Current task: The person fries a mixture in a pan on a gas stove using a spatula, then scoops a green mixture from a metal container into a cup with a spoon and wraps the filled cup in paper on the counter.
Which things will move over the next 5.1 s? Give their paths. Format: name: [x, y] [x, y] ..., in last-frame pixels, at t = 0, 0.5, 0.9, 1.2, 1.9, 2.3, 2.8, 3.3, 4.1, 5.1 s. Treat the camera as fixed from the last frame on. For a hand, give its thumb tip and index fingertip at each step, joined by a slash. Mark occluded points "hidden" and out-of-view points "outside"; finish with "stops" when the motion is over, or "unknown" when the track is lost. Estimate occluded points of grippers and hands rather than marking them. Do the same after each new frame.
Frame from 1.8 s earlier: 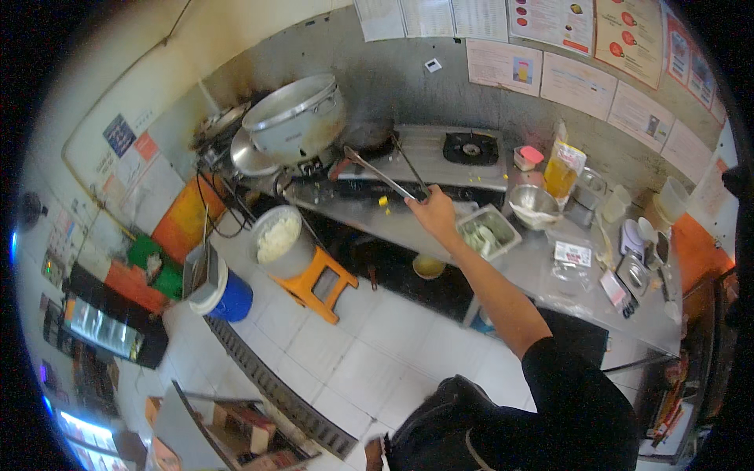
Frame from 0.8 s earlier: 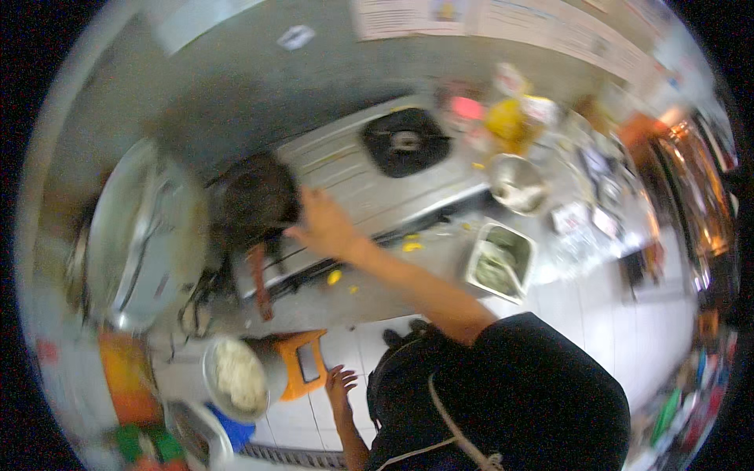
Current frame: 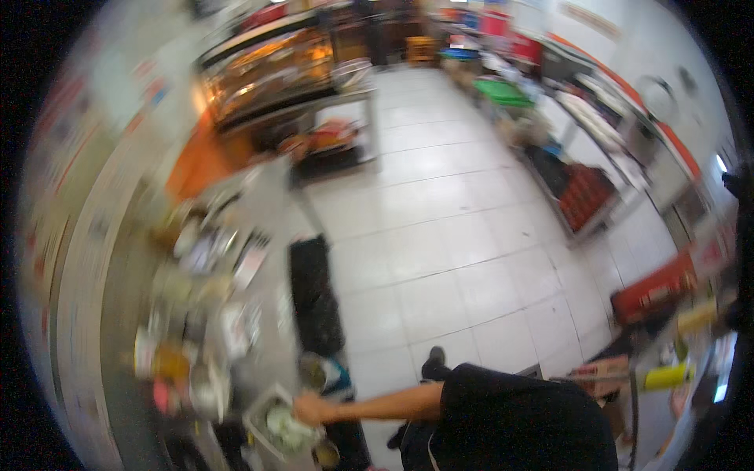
square steel container of green rice: [283, 425] [424, 244] [555, 182] [592, 193] [587, 169] [619, 194] [642, 184] [645, 187] [557, 91] [551, 95]
small translucent plastic cup: hidden [634, 164] [634, 164] [634, 164] [634, 164] [631, 173] [614, 142] [630, 165] [612, 99] hidden
small translucent plastic cup: hidden [550, 79] [550, 79] [550, 79] [550, 79] [550, 79] [550, 79] [550, 79] [550, 79] [533, 76]
left hand: [357, 448]/[365, 448] [389, 282]/[389, 293] [476, 165]/[476, 170] [566, 159]/[565, 167] [604, 129]/[603, 136] [625, 172]/[622, 175] [603, 145]/[601, 149] [625, 170]/[621, 171] [551, 74]/[548, 79] [528, 77]/[528, 79]
right hand: [300, 412]/[305, 409] [448, 234]/[451, 245] [568, 179]/[568, 190] [603, 188]/[601, 196] [596, 163]/[592, 167] [630, 189]/[626, 191] [653, 182]/[651, 188] [654, 185]/[654, 193] [568, 90]/[568, 96] [559, 93]/[557, 98]

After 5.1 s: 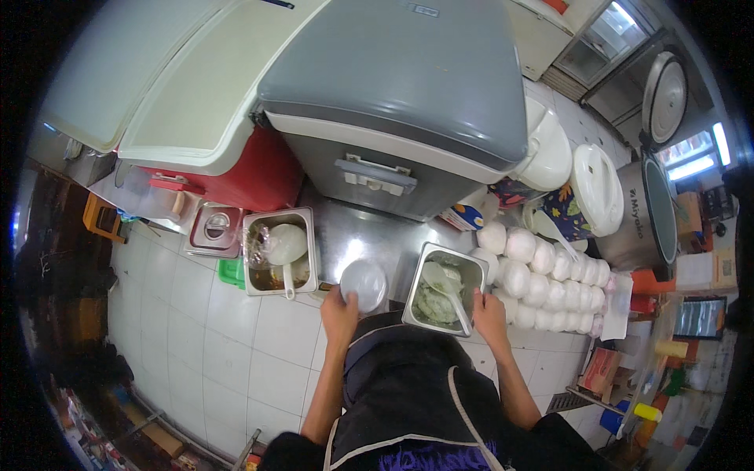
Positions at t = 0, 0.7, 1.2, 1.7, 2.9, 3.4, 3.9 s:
square steel container of green rice: [445, 290] [425, 256] stops
white plastic rice paddle: [445, 288] [445, 288] [428, 255] [449, 283] [438, 279] [424, 280] [419, 274]
small translucent plastic cup: [363, 285] [360, 330] [400, 322] stops
left hand: [352, 293]/[350, 288] [341, 307]/[353, 304] [384, 289]/[383, 276] [390, 292]/[384, 275] [390, 288]/[389, 276] [373, 288]/[374, 280] [383, 287]/[377, 274]
right hand: [475, 288]/[476, 307] [471, 272]/[467, 277] [444, 270]/[449, 261] [463, 286]/[468, 279] [448, 285]/[450, 272] [448, 286]/[449, 273] [440, 278]/[439, 267]

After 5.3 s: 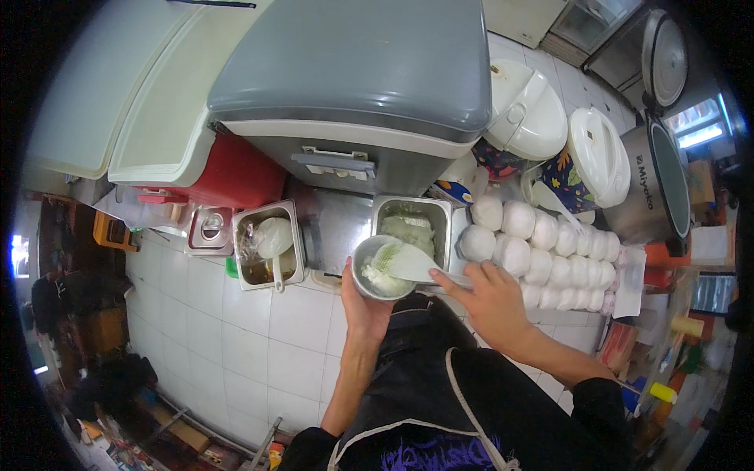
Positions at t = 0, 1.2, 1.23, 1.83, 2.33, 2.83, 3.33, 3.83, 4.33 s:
white plastic rice paddle: [415, 266] [442, 235] [447, 235] [414, 231] [402, 233] [409, 238] [412, 231] [438, 248] [403, 268]
small translucent plastic cup: [382, 268] [353, 286] [354, 288] [375, 289] [373, 285] [381, 286] [379, 282] [367, 280] [372, 274]
left hand: [346, 259]/[376, 244] [325, 271]/[344, 256] [329, 271]/[344, 254] [369, 266]/[370, 245] [368, 258]/[370, 242] [374, 258]/[376, 245] [372, 254]/[374, 246] [345, 255]/[365, 259] [337, 260]/[366, 248]
right hand: [468, 298]/[435, 271] [464, 259]/[457, 249] [464, 251]/[462, 241] [427, 242]/[434, 240] [420, 243]/[413, 231] [423, 253]/[423, 244] [427, 239]/[424, 226] [461, 261]/[453, 246] [449, 311]/[418, 280]

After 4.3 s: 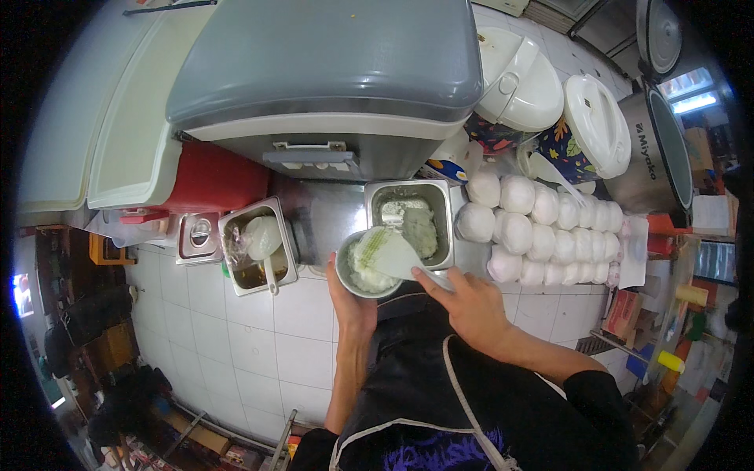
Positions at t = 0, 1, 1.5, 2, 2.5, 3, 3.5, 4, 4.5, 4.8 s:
white plastic rice paddle: [398, 258] [411, 239] [420, 241] [411, 221] [419, 225] [406, 221] [422, 208] [413, 221] [420, 255] [441, 239]
small translucent plastic cup: [366, 266] [372, 291] [379, 297] [380, 294] [382, 294] [390, 293] [396, 294] [395, 293] [396, 288] [368, 274]
left hand: [328, 256]/[358, 239] [347, 262]/[358, 247] [355, 265]/[362, 252] [353, 265]/[352, 249] [351, 268]/[354, 252] [356, 269]/[359, 252] [362, 275]/[358, 256] [359, 274]/[365, 255] [357, 270]/[373, 254] [330, 268]/[355, 253]
right hand: [451, 299]/[416, 271] [423, 253]/[427, 255] [444, 254]/[447, 254] [432, 228]/[430, 223] [435, 250]/[442, 247] [434, 242]/[433, 235] [443, 235]/[445, 229] [443, 238]/[433, 227] [448, 260]/[442, 252] [476, 255]/[467, 245]

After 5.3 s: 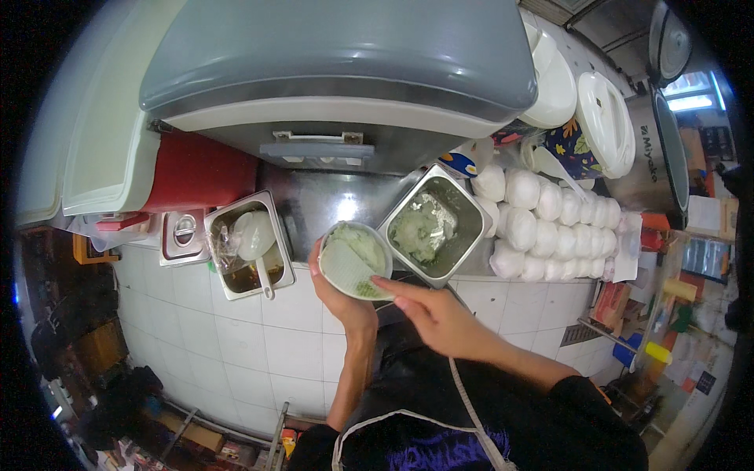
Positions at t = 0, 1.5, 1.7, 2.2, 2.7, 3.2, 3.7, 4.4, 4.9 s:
white plastic rice paddle: [357, 274] [410, 243] [445, 246] [416, 268] [464, 237] [416, 280] [399, 258] [414, 232] [418, 219]
small translucent plastic cup: [355, 258] [396, 255] [386, 245] [390, 237] [344, 267] [375, 266] [377, 256] [383, 282] [407, 283]
left hand: [316, 265]/[327, 238] [366, 239]/[390, 226] [347, 240]/[365, 219] [358, 243]/[373, 222] [317, 269]/[335, 248] [343, 265]/[361, 243] [343, 261]/[358, 239] [358, 274]/[364, 248] [377, 273]/[384, 249]
right hand: [401, 304]/[381, 274] [456, 280]/[439, 248] [477, 279]/[464, 251] [456, 302]/[441, 271] [495, 267]/[487, 245] [447, 298]/[433, 267] [453, 291]/[436, 261] [440, 245]/[434, 239] [438, 233]/[433, 228]

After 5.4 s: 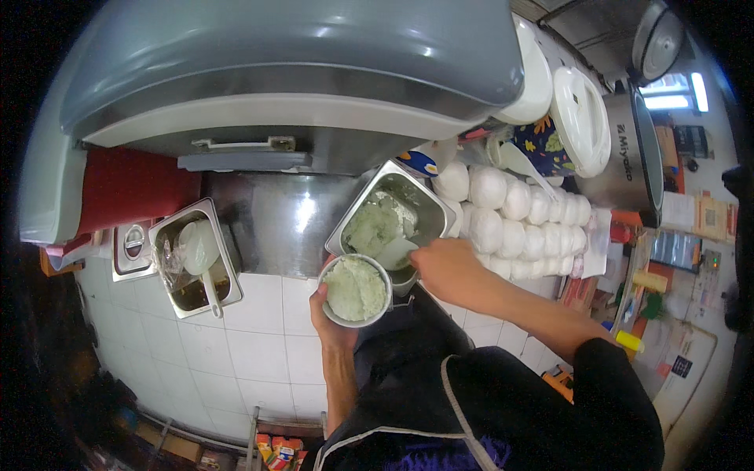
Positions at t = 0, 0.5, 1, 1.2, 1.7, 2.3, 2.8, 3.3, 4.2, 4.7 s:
white plastic rice paddle: [398, 253] [398, 254] [392, 196] [383, 229] [394, 216] [392, 236] [392, 236] [392, 236] hidden hidden
small translucent plastic cup: hidden hidden hidden hidden hidden [629, 265] [606, 242] [617, 212] [598, 123] [598, 123]
small translucent plastic cup: [355, 290] [355, 290] [361, 293] [370, 291] [335, 302] [506, 356] [571, 341] [593, 309] [608, 261] [596, 242]
left hand: [320, 285]/[337, 259] [316, 284]/[337, 260] [327, 290]/[342, 264] [336, 293]/[346, 267] [298, 304]/[313, 271] [524, 338]/[516, 333] [589, 234]/[578, 228] [596, 212]/[582, 222] [614, 150]/[600, 143] [580, 272]/[580, 256]
right hand: [421, 261]/[421, 259] [425, 270]/[423, 269] [414, 215]/[410, 214] [404, 248]/[398, 246] [408, 249]/[402, 222] [515, 340]/[506, 335] [578, 345]/[577, 331] [603, 308]/[596, 299] [618, 255]/[607, 250] [590, 250]/[598, 234]

